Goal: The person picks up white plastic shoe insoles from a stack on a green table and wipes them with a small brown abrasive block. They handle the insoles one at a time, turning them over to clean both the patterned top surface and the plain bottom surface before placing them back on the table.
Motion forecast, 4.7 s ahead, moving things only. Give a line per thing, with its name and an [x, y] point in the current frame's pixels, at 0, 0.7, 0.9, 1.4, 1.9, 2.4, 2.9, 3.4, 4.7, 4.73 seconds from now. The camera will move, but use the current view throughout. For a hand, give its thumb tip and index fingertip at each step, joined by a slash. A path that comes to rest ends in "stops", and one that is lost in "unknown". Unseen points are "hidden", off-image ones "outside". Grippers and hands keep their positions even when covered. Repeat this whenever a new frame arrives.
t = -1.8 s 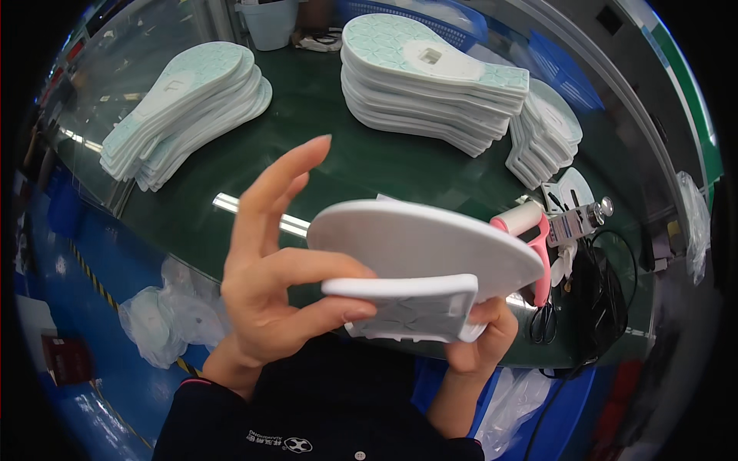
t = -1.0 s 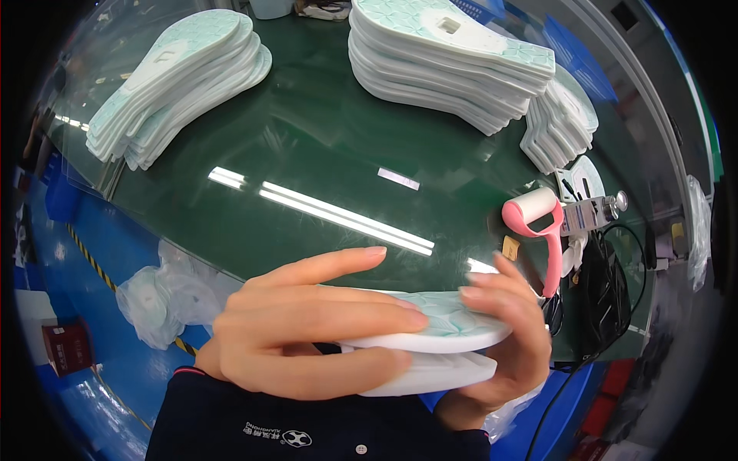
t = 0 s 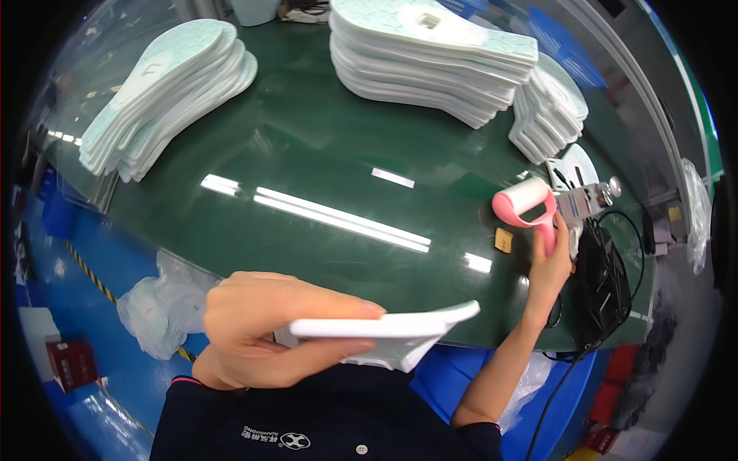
white and mint patterned insole: [386, 332] [381, 309] [371, 330] [390, 340] [380, 320] [394, 338] [400, 329] [420, 340] [403, 342] [405, 340]
pink lint roller: [530, 211] [509, 293] [471, 327] [543, 216] stops
small brown abrasive block: [504, 240] [504, 240] [504, 240] [504, 240] [504, 240] [498, 256] [511, 257] [488, 392] [494, 250] [494, 250]
left hand: [362, 337]/[364, 309] [359, 319]/[364, 294] [367, 316]/[383, 295] [313, 367]/[347, 338] [345, 331]/[345, 288] [339, 356]/[355, 326] [356, 353]/[370, 323] [345, 355]/[384, 350] [357, 363]/[373, 337] [355, 360]/[369, 336]
right hand: [542, 231]/[557, 216] [519, 330]/[547, 303] [506, 363]/[535, 327] [552, 249]/[560, 239] [511, 252]/[523, 241] [503, 247]/[513, 244] [525, 256]/[525, 254] [441, 371]/[494, 368] [543, 244]/[566, 229] [544, 244]/[565, 230]

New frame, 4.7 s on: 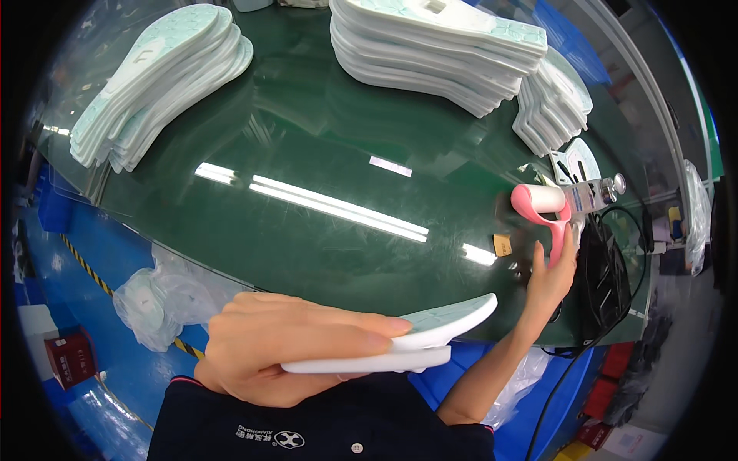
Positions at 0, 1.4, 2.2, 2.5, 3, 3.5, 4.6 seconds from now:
white and mint patterned insole: [413, 340] [425, 328] [425, 326] [419, 306] [454, 309] [458, 260] [475, 261]
left hand: [359, 361]/[375, 337] [369, 350]/[395, 336] [372, 367]/[386, 297] [388, 349]/[415, 349] [412, 332]/[443, 268] [350, 312]/[329, 275] [381, 342]/[393, 295]
right hand: [548, 239]/[570, 226] [531, 275]/[560, 223] [494, 327]/[491, 307] [454, 303]/[464, 284] [469, 330]/[490, 310] [473, 331]/[498, 265] [511, 334]/[508, 280]

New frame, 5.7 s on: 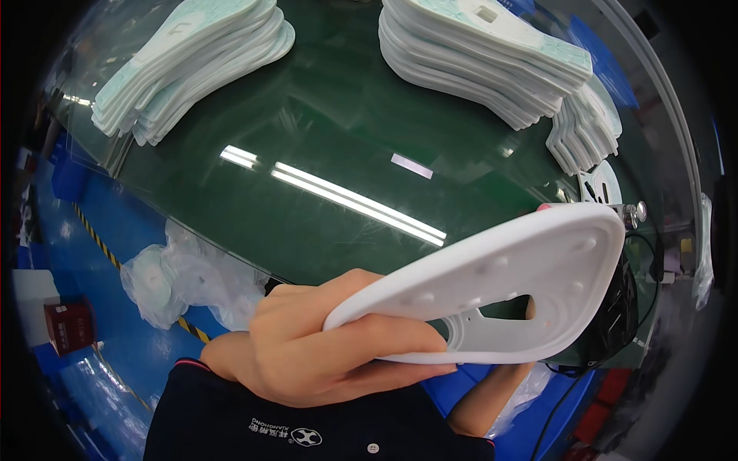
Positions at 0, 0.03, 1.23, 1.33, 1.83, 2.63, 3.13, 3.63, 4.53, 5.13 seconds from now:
white and mint patterned insole: [490, 288] [490, 288] [497, 295] [501, 298] [501, 307] [497, 303] [504, 307] [500, 301] [489, 301] [490, 315]
small brown abrasive block: hidden hidden hidden hidden hidden [493, 402] [503, 391] [513, 380] [520, 363] hidden
left hand: [428, 363]/[436, 330] [427, 363]/[436, 330] [415, 344]/[461, 322] [428, 349]/[468, 328] [433, 355]/[473, 331] [424, 349]/[464, 324] [430, 354]/[472, 328] [428, 349]/[466, 324] [421, 346]/[448, 321] [435, 367]/[452, 351]
right hand: [540, 271]/[551, 260] [540, 272]/[551, 262] [587, 376]/[637, 337] [572, 410]/[615, 371] [451, 374]/[496, 388] [447, 364]/[490, 378] [452, 371]/[493, 385] [470, 349]/[508, 361] [484, 319]/[513, 333] [526, 372]/[553, 380]

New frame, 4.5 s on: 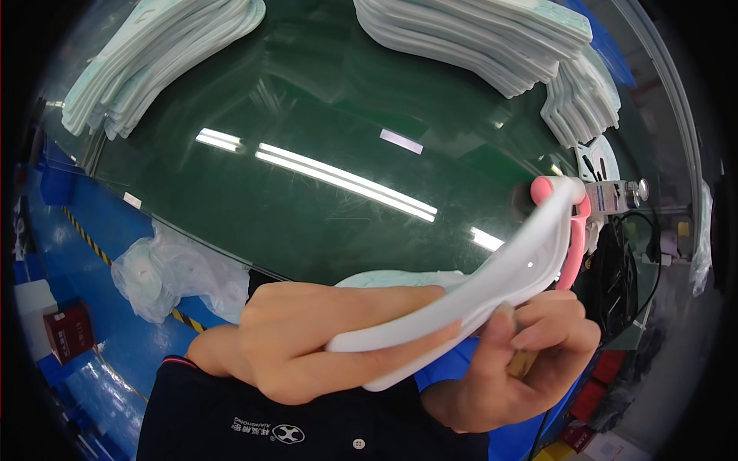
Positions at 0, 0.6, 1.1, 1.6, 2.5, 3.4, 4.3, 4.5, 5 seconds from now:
white and mint patterned insole: [484, 294] [486, 313] [474, 279] [476, 285] [469, 258] [526, 281] [506, 254] [513, 253] [518, 267]
small brown abrasive block: [519, 364] hidden hidden hidden hidden hidden hidden [546, 368] [499, 403]
left hand: [403, 346]/[433, 319] [419, 373]/[437, 360] [390, 343]/[427, 320] [388, 358]/[423, 336] [412, 383]/[435, 318] [427, 364]/[458, 334] [417, 342]/[450, 310] [426, 332]/[462, 301] [439, 353]/[472, 322]
right hand: [477, 313]/[513, 334] [527, 386]/[557, 391] [559, 328]/[587, 362] [571, 302]/[581, 240] [438, 400]/[539, 227] [517, 227]/[531, 222] [542, 265]/[557, 253] [576, 357]/[587, 349] [485, 361]/[525, 370]

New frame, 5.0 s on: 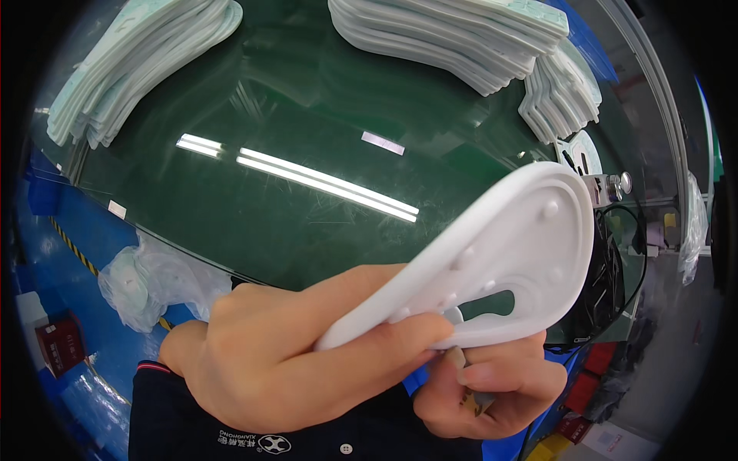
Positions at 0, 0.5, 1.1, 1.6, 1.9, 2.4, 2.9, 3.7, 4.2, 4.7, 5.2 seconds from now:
white and mint patterned insole: [484, 263] [474, 261] [461, 257] [436, 256] [423, 232] [422, 234] [430, 249] [445, 258] [453, 263] [447, 271] [449, 266]
small brown abrasive block: [474, 401] [540, 386] [539, 314] [531, 261] [525, 233] [517, 239] [513, 242] [534, 288] [494, 394] [497, 381] [484, 389]
left hand: [408, 351]/[436, 320] [403, 346]/[436, 317] [382, 342]/[413, 316] [378, 320]/[408, 277] [422, 328]/[420, 275] [404, 312]/[402, 278] [388, 346]/[402, 306] [393, 359]/[421, 309] [405, 364]/[438, 315] stops
right hand: [457, 358]/[497, 367] [504, 345]/[556, 354] [515, 307]/[533, 266] [429, 323]/[509, 248] [431, 291]/[509, 231] [470, 281]/[508, 218] [504, 242]/[519, 241] [557, 283]/[557, 269] [420, 383]/[474, 368] [434, 355]/[478, 355] [433, 344]/[481, 350]

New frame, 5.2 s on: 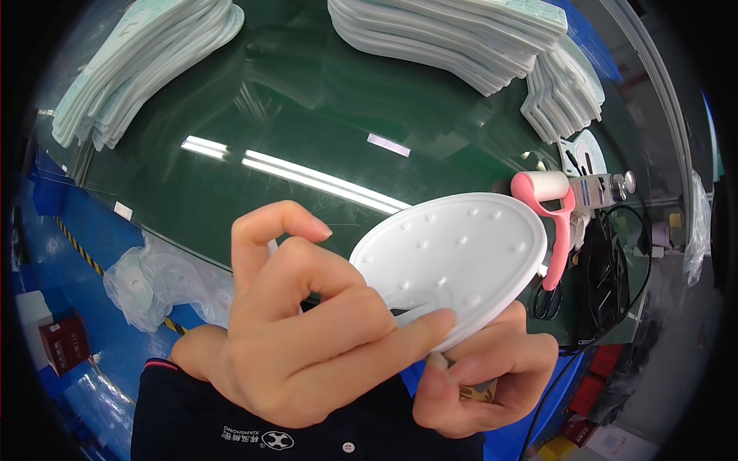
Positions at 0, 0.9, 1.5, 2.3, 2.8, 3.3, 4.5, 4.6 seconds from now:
white and mint patterned insole: [446, 265] [429, 255] [414, 263] [462, 294] [443, 278] [441, 305] [400, 313] [400, 311]
small brown abrasive block: [477, 391] [538, 258] hidden hidden hidden hidden hidden hidden
left hand: [396, 361]/[429, 316] [467, 419]/[484, 344] [331, 335]/[307, 219] [345, 357]/[348, 325] [332, 314]/[320, 293] [328, 320]/[323, 298] [343, 330]/[341, 315] [347, 334]/[340, 317]
right hand: [428, 344]/[476, 350] [369, 358]/[389, 268] [431, 327]/[479, 236] [490, 345]/[511, 248] [464, 343]/[519, 239] [449, 363]/[522, 250] [444, 314]/[487, 238] [449, 309]/[495, 228]

